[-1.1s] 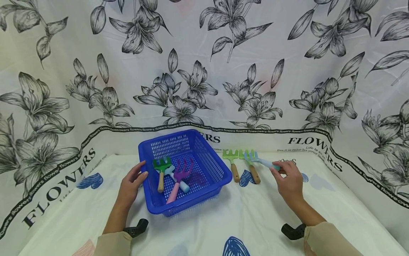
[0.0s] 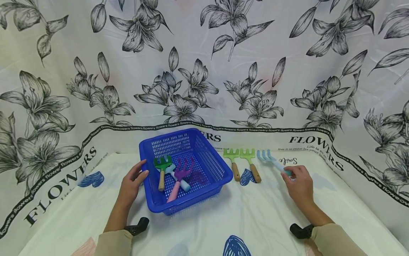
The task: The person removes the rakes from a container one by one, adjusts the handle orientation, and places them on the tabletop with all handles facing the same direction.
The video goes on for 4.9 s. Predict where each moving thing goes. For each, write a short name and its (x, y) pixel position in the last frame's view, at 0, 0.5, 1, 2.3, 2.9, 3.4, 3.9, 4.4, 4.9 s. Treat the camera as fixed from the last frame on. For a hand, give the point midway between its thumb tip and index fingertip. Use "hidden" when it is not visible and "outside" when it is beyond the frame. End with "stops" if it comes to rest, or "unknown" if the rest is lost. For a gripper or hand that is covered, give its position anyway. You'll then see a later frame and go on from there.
right hand: (281, 173) (279, 178) (275, 182) (267, 175) (255, 170) (243, 166) (230, 168) (218, 168) (206, 165)

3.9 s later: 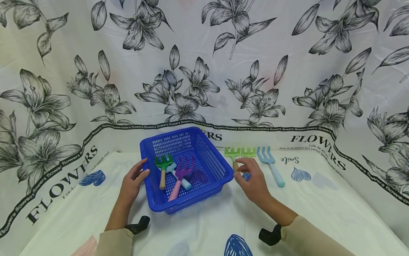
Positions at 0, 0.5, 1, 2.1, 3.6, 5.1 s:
right hand: (231, 167) (219, 168) (207, 164) (185, 166) (168, 180) (168, 179)

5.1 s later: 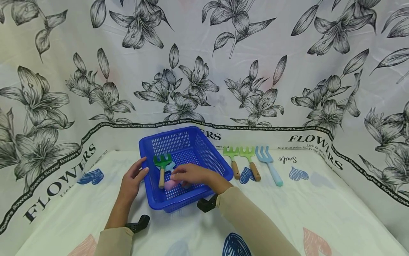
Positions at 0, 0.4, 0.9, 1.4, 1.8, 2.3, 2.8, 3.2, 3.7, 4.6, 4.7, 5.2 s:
purple rake with pink handle: (174, 181) (180, 170) (181, 164) (185, 157) (183, 153) (191, 143) (202, 142) (212, 144) (222, 147) (252, 146) (260, 148) (278, 156)
right hand: (167, 178) (171, 163) (172, 162) (180, 152) (186, 147) (193, 143) (206, 144) (217, 145) (236, 146) (269, 145) (274, 148) (292, 159)

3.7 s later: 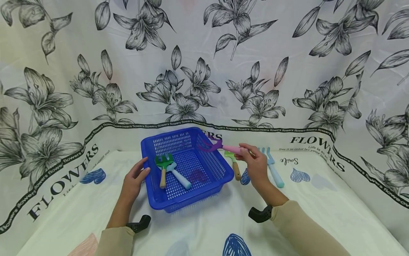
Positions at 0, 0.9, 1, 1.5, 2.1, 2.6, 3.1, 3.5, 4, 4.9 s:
purple rake with pink handle: (222, 147) (252, 147) (261, 149) (278, 157) (294, 160) (292, 162) (288, 165) stops
right hand: (237, 147) (270, 146) (275, 149) (293, 160) (305, 163) (304, 172) (298, 180) (298, 181) (299, 177) (274, 162)

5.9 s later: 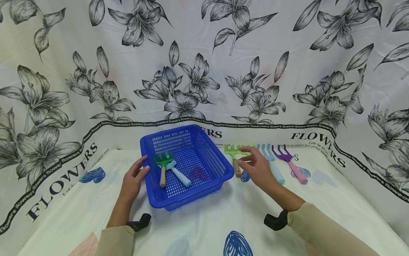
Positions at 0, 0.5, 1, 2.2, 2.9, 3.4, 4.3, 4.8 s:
right hand: (235, 155) (218, 158) (201, 159) (186, 161) (178, 175) (176, 178) (174, 185) (174, 188)

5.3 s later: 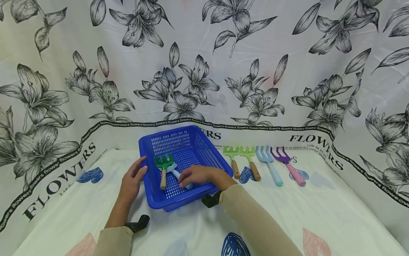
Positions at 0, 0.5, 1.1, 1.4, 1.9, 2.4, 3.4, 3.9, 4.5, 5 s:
light blue toy rake: (176, 174) (177, 168) (178, 162) (178, 161) (180, 159) (183, 151) (195, 141) (209, 141) (235, 142) (249, 147)
dark green rake with wooden handle: (164, 170) (164, 167) (165, 164) (165, 163) (167, 165) (176, 176) stops
right hand: (174, 185) (179, 177) (183, 161) (183, 161) (186, 156) (189, 150) (209, 145) (225, 149) (251, 148) (266, 154)

